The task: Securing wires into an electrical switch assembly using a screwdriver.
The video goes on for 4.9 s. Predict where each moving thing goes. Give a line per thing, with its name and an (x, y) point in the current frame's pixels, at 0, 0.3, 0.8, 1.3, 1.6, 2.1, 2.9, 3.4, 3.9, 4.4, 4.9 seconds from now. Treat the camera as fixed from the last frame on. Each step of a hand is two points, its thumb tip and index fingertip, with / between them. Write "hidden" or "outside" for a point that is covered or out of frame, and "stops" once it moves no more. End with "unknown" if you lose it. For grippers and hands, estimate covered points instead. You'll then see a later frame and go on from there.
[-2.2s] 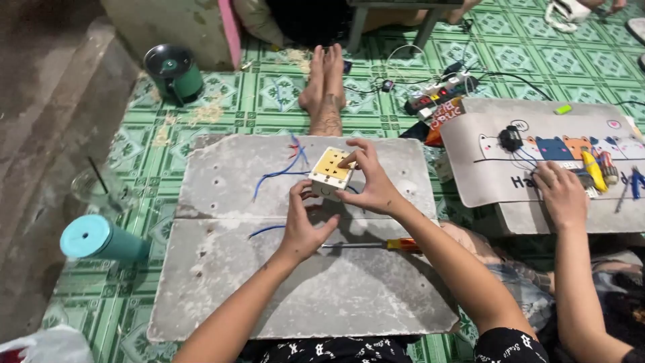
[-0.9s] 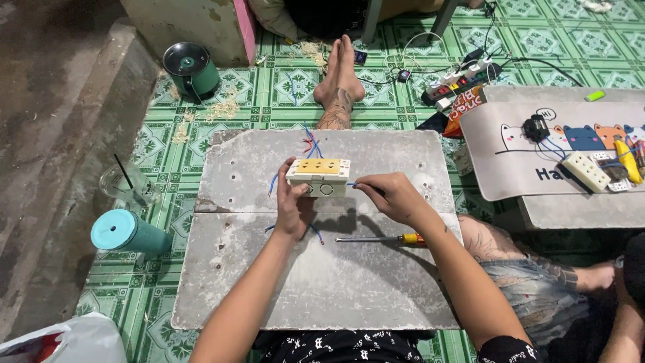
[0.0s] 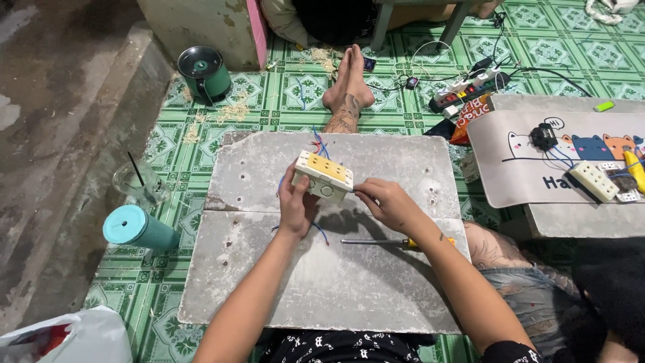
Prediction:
white and yellow socket box with blue wires: (324, 175) (327, 180) (331, 182) (342, 195) (344, 194) (345, 195) (345, 202) stops
screwdriver with yellow and red handle: (405, 243) (405, 243) (405, 243) (405, 243) (404, 244) (385, 230) (397, 189) (383, 180) (360, 170) (327, 168) (323, 169)
left hand: (305, 177)/(303, 162) (315, 187)/(300, 161) (339, 199)/(313, 162) (343, 215)/(335, 173) (337, 215)/(335, 176) (339, 220)/(339, 177) (345, 182)/(348, 181) (334, 179)/(341, 177) (341, 186)/(347, 180) (335, 191)/(341, 185) (331, 195)/(337, 192)
right hand: (356, 192)/(352, 193) (352, 202)/(356, 188) (363, 195)/(368, 194) (373, 206)/(385, 217) (370, 251)/(375, 240) (358, 223)/(354, 228) (381, 196)/(381, 187) (392, 189)/(386, 150) (365, 162)/(366, 133) (328, 169)/(321, 139) (321, 166)/(317, 136)

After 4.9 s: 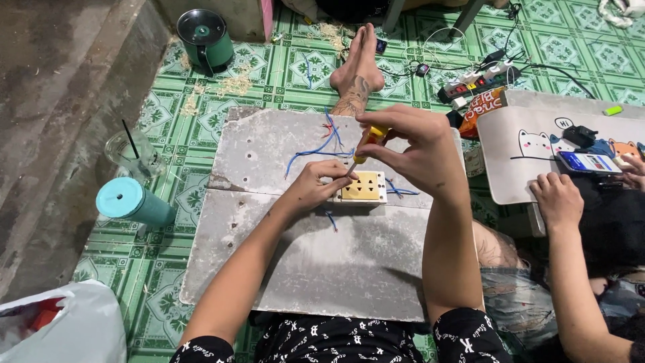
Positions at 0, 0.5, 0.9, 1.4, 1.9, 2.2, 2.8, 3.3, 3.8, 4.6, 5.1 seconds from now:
left hand: (351, 180)/(358, 178) (351, 181)/(357, 178) (357, 204)/(363, 171) (354, 206)/(364, 173) (354, 199)/(361, 176) (351, 179)/(354, 174) (351, 174)/(353, 169) (351, 173)/(356, 168) (357, 179)/(348, 173) stops
right hand: (357, 150)/(357, 117) (355, 146)/(354, 116) (358, 145)/(354, 116) (359, 144)/(346, 116) (366, 134)/(347, 109) (364, 135)/(356, 115) (353, 135)/(349, 105) (353, 130)/(352, 94) (347, 137)/(344, 98) (342, 136)/(341, 95) (346, 136)/(345, 91)

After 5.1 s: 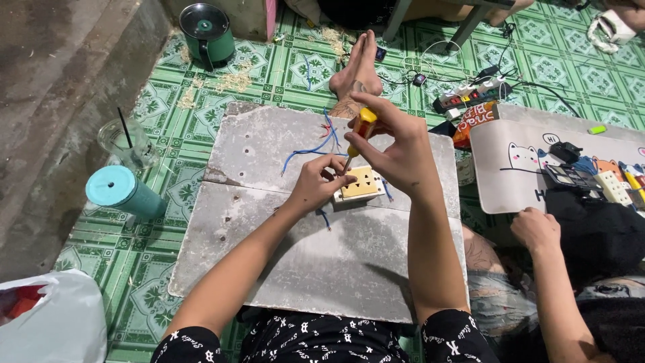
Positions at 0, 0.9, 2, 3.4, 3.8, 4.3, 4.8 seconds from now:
screwdriver with yellow and red handle: (354, 149) (358, 148) (366, 153) (360, 148) stops
left hand: (355, 178)/(344, 176) (352, 173)/(354, 174) (352, 171)/(357, 169) (351, 174)/(351, 171) (352, 172)/(350, 171) (352, 173)/(357, 174) (352, 178)/(350, 174)
right hand: (348, 137)/(350, 92) (354, 133)/(355, 92) (356, 134)/(358, 91) (357, 133)/(355, 96) (358, 134)/(357, 97) (363, 136)/(355, 106) (359, 139)/(359, 101)

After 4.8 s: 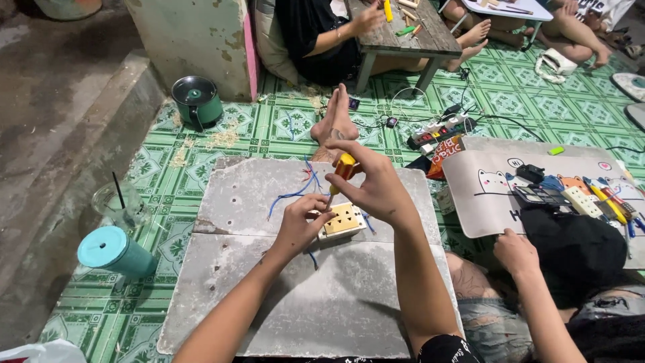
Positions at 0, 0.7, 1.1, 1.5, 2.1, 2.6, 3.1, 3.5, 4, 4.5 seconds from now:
screwdriver with yellow and red handle: (335, 188) (349, 183) (368, 179) (377, 184) (379, 184) (379, 184) (378, 182) stops
left hand: (334, 214)/(331, 211) (320, 227)/(325, 220) (323, 224)/(321, 221) (326, 225)/(326, 216) (327, 225)/(321, 220) (327, 225)/(324, 218) (328, 226)/(324, 216) (325, 225)/(322, 220) stops
right hand: (330, 178)/(325, 146) (358, 177)/(348, 145) (377, 173)/(370, 140) (381, 176)/(377, 142) (378, 175)/(377, 142) (377, 173)/(374, 144) (378, 172)/(378, 145) (380, 167)/(381, 141) (375, 168)/(375, 144) (381, 169)/(371, 140)

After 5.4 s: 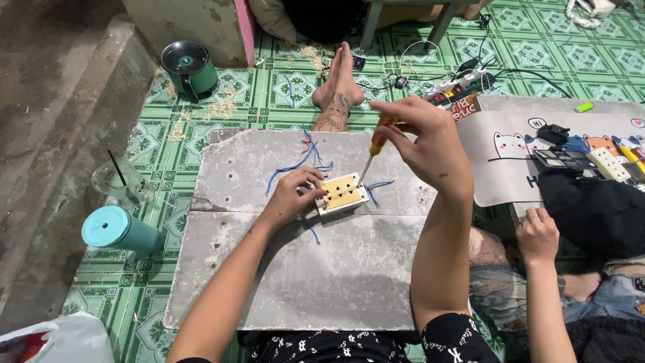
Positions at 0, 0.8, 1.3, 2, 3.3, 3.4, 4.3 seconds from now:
left hand: (327, 192)/(319, 191) (342, 176)/(349, 157) (371, 179)/(366, 173) (373, 173)/(371, 166) (377, 178)/(379, 169) stops
right hand: (380, 129)/(371, 100) (381, 137)/(362, 107) (372, 140)/(356, 118) (369, 133)/(355, 109) (366, 132)/(358, 96) (367, 130)/(361, 90) (370, 127)/(361, 94)

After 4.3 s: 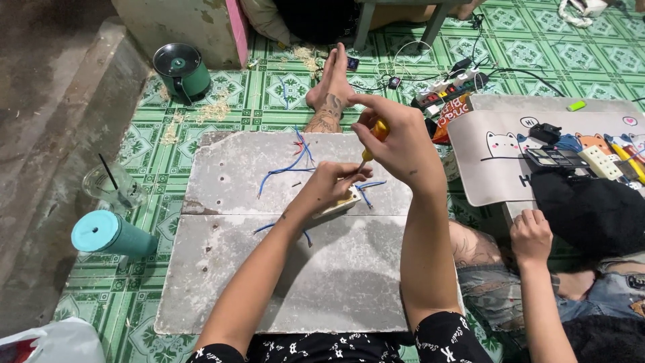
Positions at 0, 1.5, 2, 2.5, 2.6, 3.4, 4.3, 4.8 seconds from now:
white and yellow socket box with blue wires: (336, 199) (335, 190) (323, 206) (324, 216) stops
screwdriver with yellow and red handle: (368, 153) (380, 151) (383, 177) (369, 180) stops
left hand: (366, 179)/(372, 174) (339, 210)/(345, 173) (323, 224)/(337, 189) (332, 236)/(340, 203) (333, 236)/(340, 203) (329, 235)/(335, 197) stops
right hand: (358, 128)/(349, 95) (395, 129)/(376, 123) (396, 192)/(396, 171) (356, 217)/(346, 184) (348, 219)/(337, 185) (342, 214)/(342, 210) stops

